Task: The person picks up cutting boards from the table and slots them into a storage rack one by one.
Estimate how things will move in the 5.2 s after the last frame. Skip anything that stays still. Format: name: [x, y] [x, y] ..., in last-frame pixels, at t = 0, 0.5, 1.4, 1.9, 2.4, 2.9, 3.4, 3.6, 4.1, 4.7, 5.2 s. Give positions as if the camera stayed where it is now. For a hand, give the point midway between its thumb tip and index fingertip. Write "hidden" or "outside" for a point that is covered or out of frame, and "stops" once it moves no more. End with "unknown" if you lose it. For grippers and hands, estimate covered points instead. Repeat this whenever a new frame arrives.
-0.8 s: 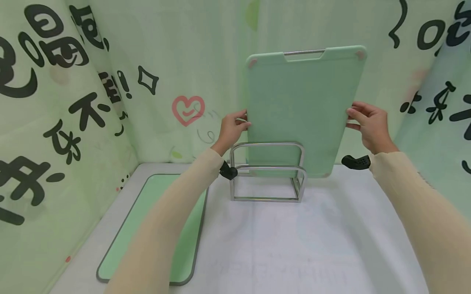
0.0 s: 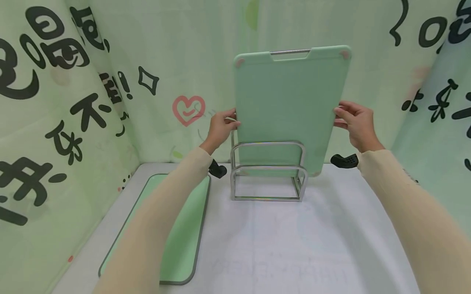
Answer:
mint cutting board with pink corners: [287, 113] [280, 113] [276, 112] [272, 112] [271, 112] stops
left hand: [246, 116] [241, 116] [236, 114] [233, 114] [231, 114] [229, 112] [231, 112] [231, 112] [230, 112] [230, 114] [228, 120]
right hand: [338, 107] [332, 107] [328, 107] [322, 107] [321, 107] [318, 105] [316, 104] [315, 104] [313, 104] [314, 106] [320, 115]

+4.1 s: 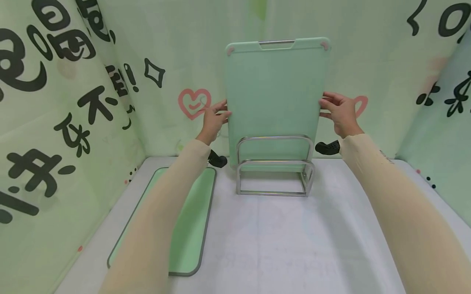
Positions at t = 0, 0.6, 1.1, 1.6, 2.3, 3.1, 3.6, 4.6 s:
left hand: [237, 106] [237, 108] [235, 114] [233, 132] [231, 157] [208, 172] [190, 174] [157, 179]
right hand: [323, 98] [324, 100] [330, 109] [323, 124] [292, 153] [254, 171] [241, 179] [226, 192]

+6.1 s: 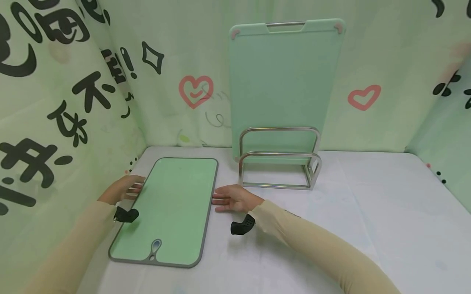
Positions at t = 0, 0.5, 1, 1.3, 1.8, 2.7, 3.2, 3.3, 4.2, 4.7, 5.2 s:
green cutting board with grey rim: [171, 206] [173, 205] [172, 206] [171, 206] [173, 204] [172, 201] [173, 201] [173, 201] [172, 183] [175, 166] [171, 150]
right hand: [222, 190] [218, 190] [216, 188] [217, 188] [219, 189] [218, 188] [218, 189] [217, 189] [219, 169] [222, 154] [224, 143]

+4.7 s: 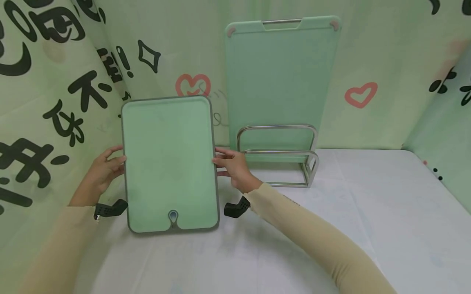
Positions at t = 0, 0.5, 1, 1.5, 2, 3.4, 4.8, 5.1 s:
green cutting board with grey rim: [171, 164] [168, 148] [168, 138] [171, 131] [176, 122] [199, 115] [218, 113] [224, 111]
left hand: [135, 152] [130, 143] [129, 138] [131, 132] [136, 127] [159, 121] [178, 120] [184, 118]
right hand: [220, 153] [222, 142] [225, 135] [230, 128] [236, 120] [256, 117] [274, 114] [279, 114]

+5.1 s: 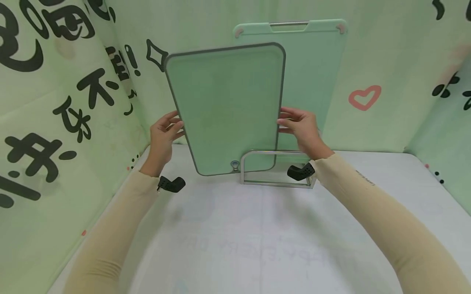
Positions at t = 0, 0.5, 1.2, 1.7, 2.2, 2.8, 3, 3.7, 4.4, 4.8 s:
green cutting board with grey rim: [230, 111] [238, 111] [250, 111] [261, 110] [273, 110] [282, 110] [284, 110] stops
left hand: [190, 117] [199, 115] [210, 112] [220, 110] [230, 110] [238, 109] [240, 109] [245, 109] stops
right hand: [284, 115] [292, 115] [304, 116] [314, 116] [324, 116] [335, 116] [336, 116] stops

